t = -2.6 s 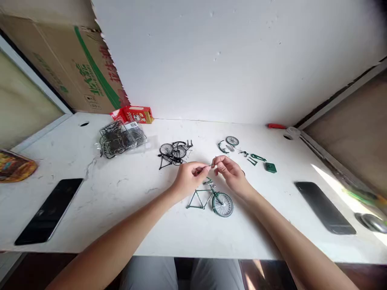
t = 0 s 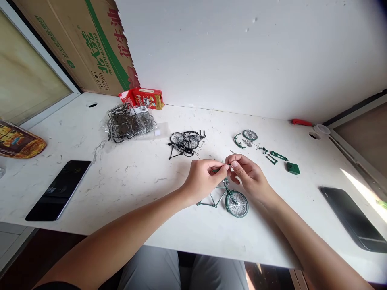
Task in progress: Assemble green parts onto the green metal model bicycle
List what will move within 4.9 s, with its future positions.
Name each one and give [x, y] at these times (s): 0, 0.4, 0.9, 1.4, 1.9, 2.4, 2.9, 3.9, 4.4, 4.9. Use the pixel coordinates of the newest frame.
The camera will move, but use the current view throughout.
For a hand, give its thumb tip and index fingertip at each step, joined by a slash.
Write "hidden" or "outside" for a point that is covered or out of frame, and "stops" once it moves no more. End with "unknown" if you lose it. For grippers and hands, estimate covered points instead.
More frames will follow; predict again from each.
small dark green rear rack part: [220, 168] [220, 169] [220, 169] [220, 169] [215, 158] [214, 155] [214, 155] [213, 157] [214, 157] [215, 160]
left hand: [231, 167]/[228, 177] [229, 168]/[231, 173] [229, 168]/[232, 170] [229, 168]/[231, 169] [222, 158]/[219, 164] [223, 155]/[219, 156] [224, 155]/[219, 158] [224, 157]/[216, 160] [224, 158]/[216, 161] [228, 160]/[218, 164]
right hand: [233, 162]/[229, 166] [233, 163]/[226, 164] [233, 162]/[227, 164] [235, 162]/[226, 162] [244, 158]/[245, 159] [246, 152]/[245, 151] [245, 156]/[245, 155] [241, 158]/[236, 155] [241, 158]/[237, 156] [246, 156]/[239, 168]

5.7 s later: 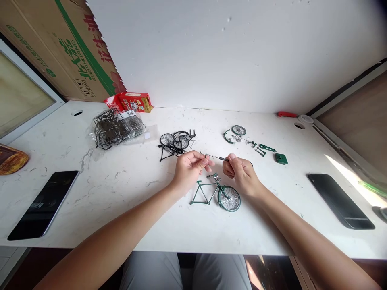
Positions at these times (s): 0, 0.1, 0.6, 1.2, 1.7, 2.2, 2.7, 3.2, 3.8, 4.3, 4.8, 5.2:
green metal model bicycle: [216, 193] [216, 193] [216, 193] [216, 193] [216, 193] [216, 193] [221, 191] [229, 186] [227, 165] [224, 167] stops
small black screwdriver: [222, 159] [222, 160] [222, 163] [224, 163] [227, 163] [233, 153] [226, 156] [231, 155] [250, 147] [245, 151] [242, 153] [241, 154]
small dark green rear rack part: [203, 157] [204, 158] [205, 159] [206, 159] [206, 160] [200, 148] [198, 144] [196, 145] [203, 161] [202, 158] [199, 156] [198, 158]
left hand: [212, 157]/[205, 162] [213, 158]/[206, 162] [213, 160]/[207, 165] [216, 160]/[208, 165] [215, 161]/[209, 165] [206, 148]/[203, 152] [202, 145]/[201, 146] [201, 146]/[200, 145] [211, 160]/[211, 161] [210, 157]/[209, 157] stops
right hand: [230, 154]/[235, 172] [230, 155]/[233, 171] [227, 158]/[231, 174] [224, 162]/[227, 171] [224, 162]/[225, 174] [227, 160]/[233, 168] [214, 176]/[229, 169] [223, 170]/[236, 167] [236, 151]/[249, 161] [230, 154]/[245, 164] [231, 155]/[243, 166] [226, 156]/[241, 166]

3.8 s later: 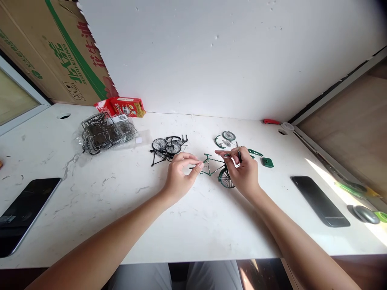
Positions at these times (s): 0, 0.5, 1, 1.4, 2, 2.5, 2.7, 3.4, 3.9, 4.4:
green metal model bicycle: [218, 168] [214, 171] [215, 170] [212, 172] [213, 172] [213, 172] [213, 173] [207, 180] [210, 184] [215, 193]
small black screwdriver: [238, 151] [233, 155] [231, 156] [230, 158] [231, 158] [230, 157] [231, 158] [218, 159] [222, 157] [214, 166]
small dark green rear rack part: [195, 165] [194, 162] [191, 161] [190, 163] [190, 161] [191, 163] [191, 163] [190, 167] [192, 171] [197, 179]
left hand: [203, 164]/[203, 165] [201, 161]/[200, 161] [198, 159]/[199, 161] [199, 160]/[198, 163] [198, 159]/[198, 159] [199, 160]/[201, 160] [199, 161]/[201, 161] [201, 166]/[202, 166] [201, 170]/[203, 171] [203, 179]/[204, 181]
right hand: [226, 155]/[237, 165] [220, 158]/[234, 167] [221, 159]/[232, 169] [217, 160]/[230, 169] [218, 159]/[231, 169] [217, 159]/[231, 169] [217, 159]/[230, 169] [217, 160]/[216, 173] [220, 157]/[220, 156] [211, 169]/[212, 170]

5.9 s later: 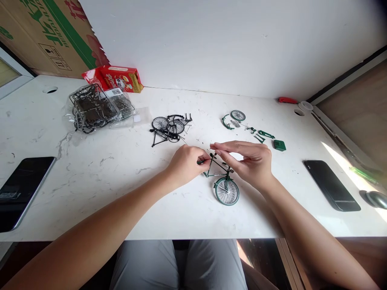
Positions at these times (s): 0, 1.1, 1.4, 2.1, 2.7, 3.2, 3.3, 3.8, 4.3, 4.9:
right hand: [220, 152]/[214, 148] [219, 151]/[222, 147] [221, 152]/[214, 145] [216, 152]/[220, 144] [221, 154]/[220, 151] [218, 155]/[222, 153] stops

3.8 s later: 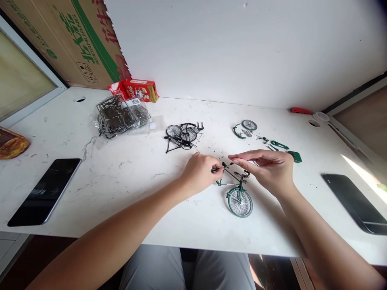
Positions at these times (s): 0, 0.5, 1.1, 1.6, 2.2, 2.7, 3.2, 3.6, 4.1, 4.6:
green metal model bicycle: [234, 186] [234, 187] [235, 188] [237, 186] [236, 186] [243, 170] [241, 164] [247, 166] [241, 154] [234, 141]
small black screwdriver: [232, 163] [232, 164] [234, 163] [244, 158] [265, 141] [268, 153] stops
small dark green rear rack part: [215, 170] [216, 170] [216, 171] [217, 170] [220, 167] [223, 165] [221, 160] [224, 164] [227, 161] [216, 152]
left hand: [221, 170]/[223, 172] [220, 170]/[222, 174] [220, 170]/[221, 177] [222, 171]/[225, 173] [232, 162]/[229, 166] [239, 172]/[238, 168] [241, 163]/[236, 162] [243, 169]/[239, 166] [237, 170]/[233, 156] [228, 159]/[224, 148]
right hand: [235, 162]/[238, 159] [233, 161]/[238, 160] [235, 160]/[240, 161] [250, 150]/[255, 151] [263, 138]/[265, 144] [278, 134]/[273, 133] [281, 124]/[274, 125] [266, 135]/[264, 138] [284, 139]/[276, 138] [301, 137]/[293, 138]

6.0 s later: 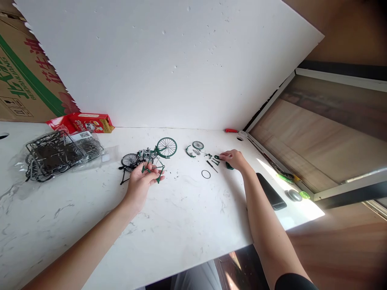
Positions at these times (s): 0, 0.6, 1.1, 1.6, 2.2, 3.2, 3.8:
green metal model bicycle: [157, 157] [163, 160] [115, 140] [177, 169] [180, 174] [190, 196] [190, 195]
small dark green rear rack part: [147, 172] [150, 175] [108, 162] [162, 181] [164, 182] [169, 194] [170, 196]
green chain guard: [221, 158] [228, 148] [222, 152] [217, 157] stops
left hand: [162, 172]/[150, 171] [164, 175]/[153, 175] [124, 155]/[111, 157] [173, 181]/[168, 179] [174, 187]/[169, 183] [177, 202]/[175, 200] [177, 204]/[175, 201]
right hand: [222, 154]/[223, 155] [230, 147]/[226, 146] unknown

